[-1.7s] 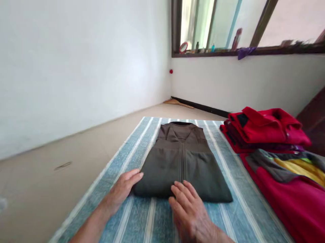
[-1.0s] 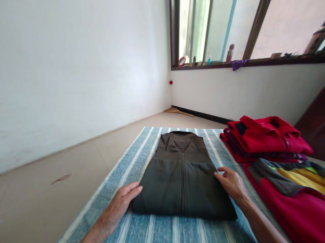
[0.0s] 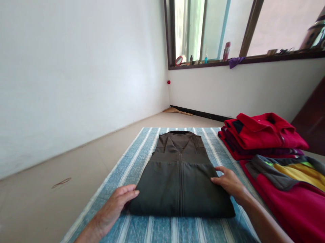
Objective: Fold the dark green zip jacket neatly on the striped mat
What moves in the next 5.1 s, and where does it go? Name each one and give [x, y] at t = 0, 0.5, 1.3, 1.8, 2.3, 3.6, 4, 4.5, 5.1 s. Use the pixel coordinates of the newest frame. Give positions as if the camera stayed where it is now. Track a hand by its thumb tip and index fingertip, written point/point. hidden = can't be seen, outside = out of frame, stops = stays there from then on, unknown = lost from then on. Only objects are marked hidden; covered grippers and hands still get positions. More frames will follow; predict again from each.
right hand: [213, 176]/[214, 169] [189, 189]/[188, 177] [190, 190]/[187, 182] [200, 178]/[197, 171] [214, 170]/[214, 167] [213, 175]/[214, 170] [213, 175]/[214, 170] [214, 178]/[214, 172] [209, 170]/[209, 161]

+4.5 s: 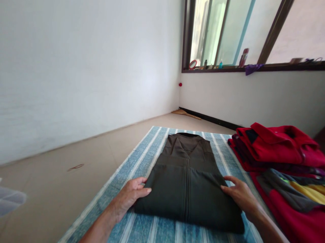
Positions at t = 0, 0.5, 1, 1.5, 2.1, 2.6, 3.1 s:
dark green zip jacket: [187, 182] [187, 179] [187, 179] [188, 180] [188, 178] [188, 179] [195, 213]
left hand: [153, 188]/[153, 182] [155, 169]/[151, 165] [178, 175]/[173, 161] [150, 173]/[157, 166] [129, 215]/[157, 196] [148, 203]/[167, 187] outside/[159, 242]
right hand: [221, 184]/[221, 178] [217, 175]/[218, 166] [193, 182]/[198, 168] [224, 187]/[220, 177] [230, 229]/[208, 205] [224, 219]/[206, 199] outside/[226, 241]

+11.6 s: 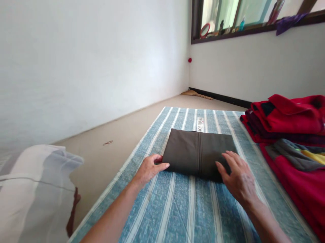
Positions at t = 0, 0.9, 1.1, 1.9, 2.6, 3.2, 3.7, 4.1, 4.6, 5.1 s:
dark green zip jacket: [199, 154] [200, 155] [200, 155] [200, 155] [198, 153] [199, 153] [197, 153] [197, 155] [197, 153] [199, 170]
left hand: [169, 163]/[167, 161] [177, 167]/[167, 150] [172, 168]/[168, 151] [177, 167]/[167, 151] [169, 158]/[166, 154] [190, 146]/[186, 138] [176, 135]/[172, 136] [177, 132]/[172, 135] [176, 132]/[173, 131] [154, 197]/[160, 192]
right hand: [220, 162]/[223, 154] [212, 172]/[214, 161] [212, 172]/[214, 161] [211, 173]/[214, 162] [223, 163]/[224, 159] [239, 162]/[236, 157] [228, 141]/[230, 149] [224, 140]/[231, 144] [226, 138]/[231, 138] [255, 173]/[250, 165]

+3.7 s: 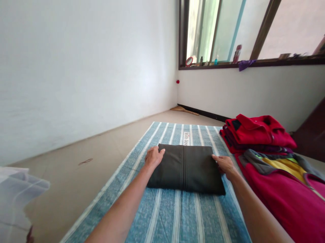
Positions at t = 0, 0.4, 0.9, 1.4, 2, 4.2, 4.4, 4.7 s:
dark green zip jacket: [184, 167] [185, 169] [184, 167] [184, 181] [186, 212] outside outside outside
left hand: [164, 150]/[161, 151] [166, 147]/[161, 150] [164, 147]/[162, 146] [140, 213]/[147, 207] [138, 202]/[143, 198] outside outside outside
right hand: [211, 154]/[213, 161] [208, 153]/[214, 157] [208, 151]/[213, 151] [229, 180]/[226, 174] [250, 224]/[247, 213] [176, 181]/[171, 173] [183, 176]/[179, 168] [204, 202]/[197, 191]

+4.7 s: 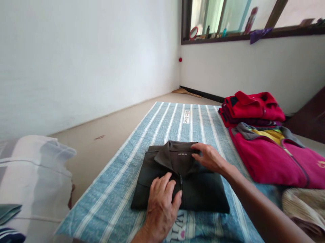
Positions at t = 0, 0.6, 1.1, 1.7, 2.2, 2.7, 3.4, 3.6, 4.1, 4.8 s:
left hand: [177, 191]/[177, 184] [161, 152]/[162, 152] [168, 143]/[165, 145] [165, 144]/[166, 143] [161, 148]/[165, 147] [162, 149]/[166, 147] [161, 148]/[167, 147] [162, 148]/[167, 147] [163, 148]/[167, 147] [163, 153]/[164, 150]
right hand: [193, 155]/[189, 149] [191, 146]/[188, 143] [189, 148]/[185, 144] [192, 148]/[187, 147] [192, 147]/[189, 148] [174, 150]/[171, 145] [173, 146]/[174, 148] [172, 148]/[170, 145] [170, 149]/[167, 148] [170, 149]/[168, 148]

